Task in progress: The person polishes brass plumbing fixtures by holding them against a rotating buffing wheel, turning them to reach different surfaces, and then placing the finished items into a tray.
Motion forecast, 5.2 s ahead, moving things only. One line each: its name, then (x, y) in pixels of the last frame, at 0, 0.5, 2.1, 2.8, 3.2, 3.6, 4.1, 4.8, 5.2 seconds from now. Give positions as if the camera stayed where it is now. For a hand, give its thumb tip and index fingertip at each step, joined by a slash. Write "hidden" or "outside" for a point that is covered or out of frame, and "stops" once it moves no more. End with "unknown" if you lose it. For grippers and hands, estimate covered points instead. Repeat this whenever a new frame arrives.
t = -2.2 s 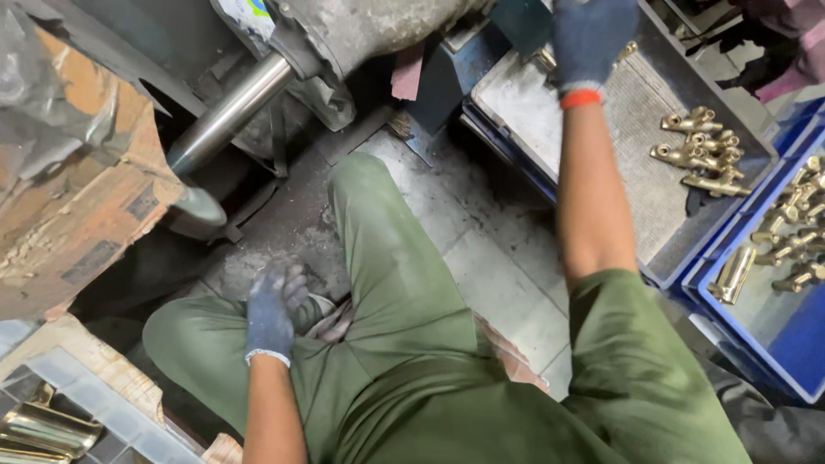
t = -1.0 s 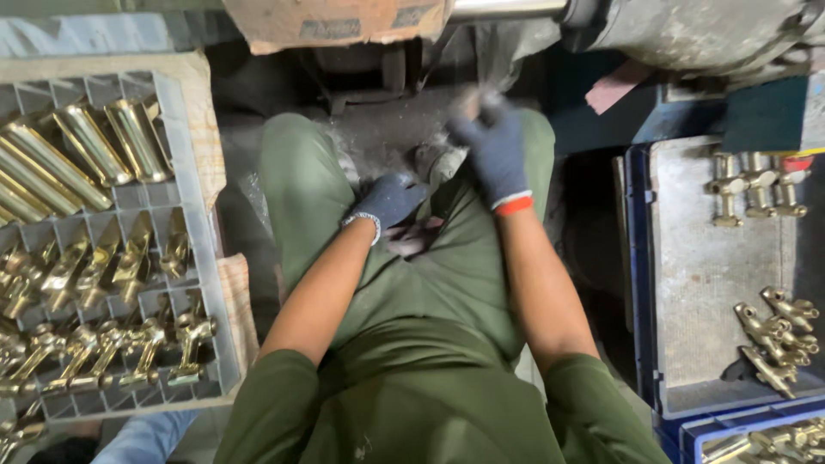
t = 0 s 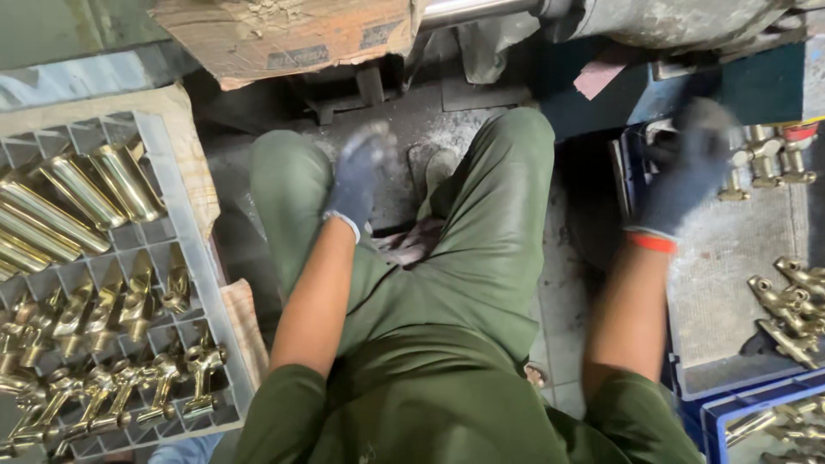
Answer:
small polishing compound block: (589, 117) outside hidden hidden hidden hidden hidden hidden hidden
left hand: (383, 149)/(387, 131) (392, 126)/(400, 117) outside (344, 183)/(342, 167) (360, 141)/(358, 139) (365, 108)/(359, 108) (364, 105)/(362, 105) stops
right hand: (697, 111)/(696, 105) outside (415, 149)/(414, 143) (410, 170)/(407, 156) (411, 157)/(423, 122) (407, 161)/(414, 131) (404, 161)/(413, 135) stops

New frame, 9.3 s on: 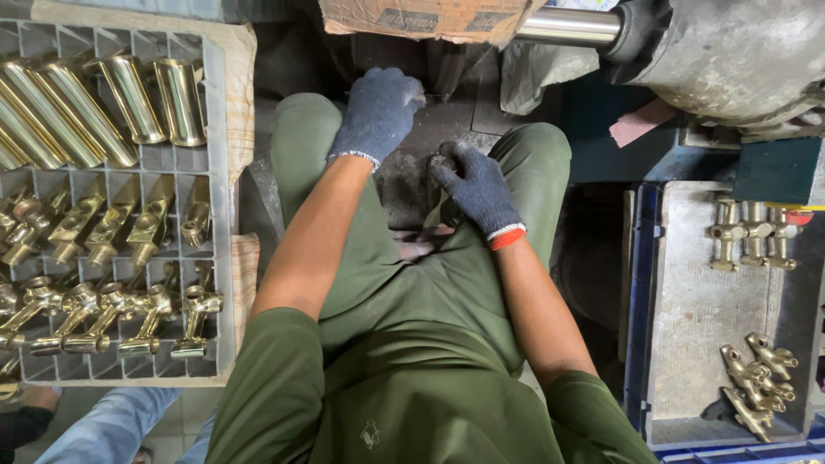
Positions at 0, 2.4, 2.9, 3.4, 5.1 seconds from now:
left hand: (416, 100)/(415, 94) (384, 68)/(387, 49) (422, 179)/(411, 161) (427, 195)/(412, 190) (438, 200)/(424, 193)
right hand: (434, 165)/(445, 147) (484, 180)/(489, 151) unknown

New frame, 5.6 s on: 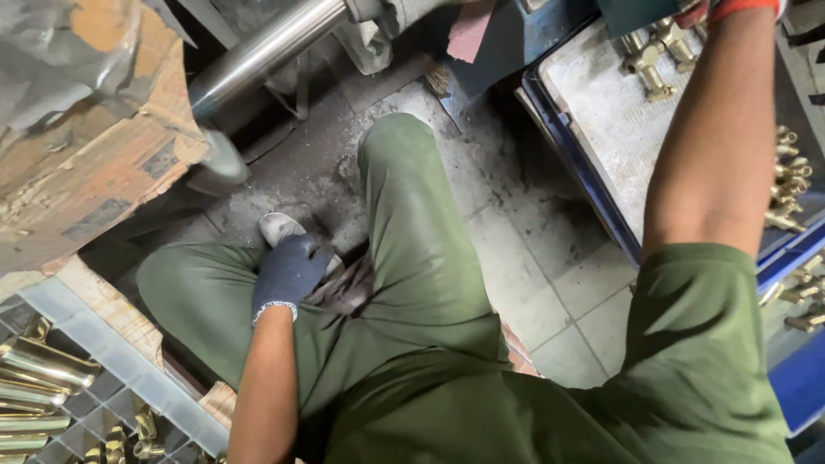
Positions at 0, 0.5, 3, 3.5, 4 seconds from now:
cross-shaped brass faucet body: (644, 61) (644, 61) hidden hidden (577, 157)
left hand: (330, 247)/(322, 244) (315, 256)/(305, 253) (319, 267)/(308, 264) (320, 265)/(312, 258) (303, 258)/(301, 243)

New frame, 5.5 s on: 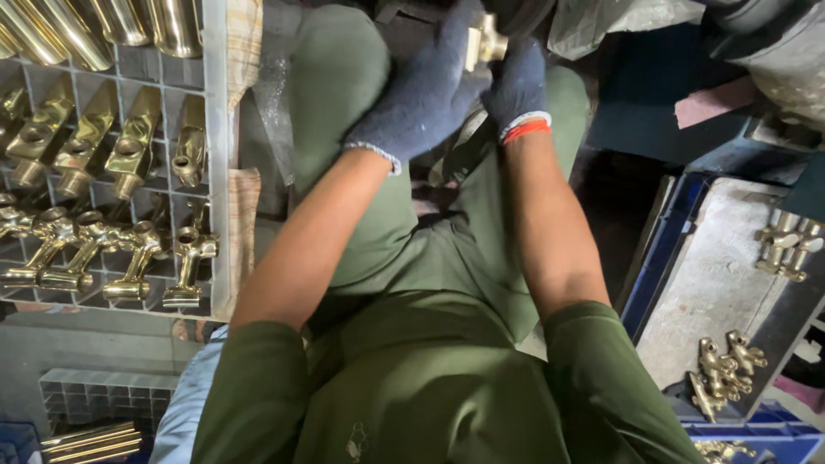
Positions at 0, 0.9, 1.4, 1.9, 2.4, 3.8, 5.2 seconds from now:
cross-shaped brass faucet body: (485, 43) (476, 55) (529, 59) (538, 50) (509, 56) (505, 129) (480, 58)
right hand: (482, 66)/(495, 42) (485, 94)/(469, 100) (566, 69)/(562, 56) (572, 68)/(596, 28) outside/(551, 9) (595, 129)/(554, 135) (554, 67)/(543, 49)

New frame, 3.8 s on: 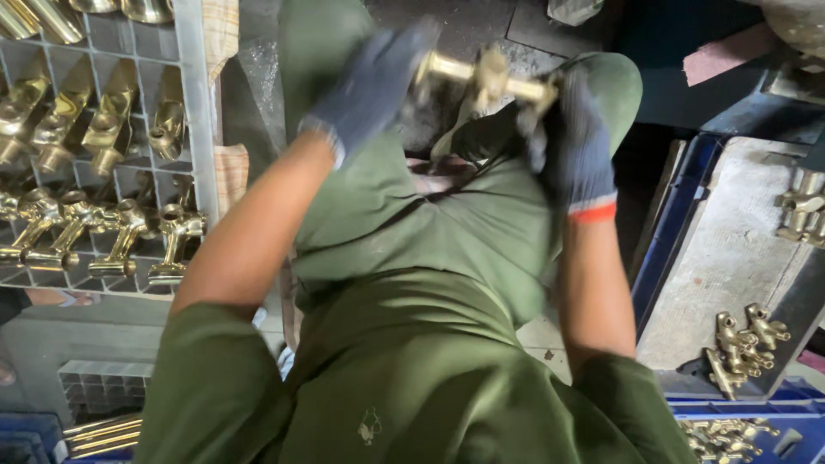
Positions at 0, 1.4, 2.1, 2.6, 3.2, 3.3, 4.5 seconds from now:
cross-shaped brass faucet body: (489, 80) (462, 10) (480, 23) (498, 17) (473, 101) (479, 117) (493, 137)
left hand: (414, 72)/(430, 43) outside/(402, 16) (420, 23)/(420, 8) (436, 16)/(429, 14) (400, 98)/(418, 45) (406, 108)/(420, 50) (422, 129)/(438, 73)
right hand: (579, 76)/(539, 87) (537, 15)/outside (548, 6)/(525, 23) (566, 13)/(552, 5) (531, 103)/(523, 74) (558, 113)/(523, 99) (583, 146)/(568, 96)

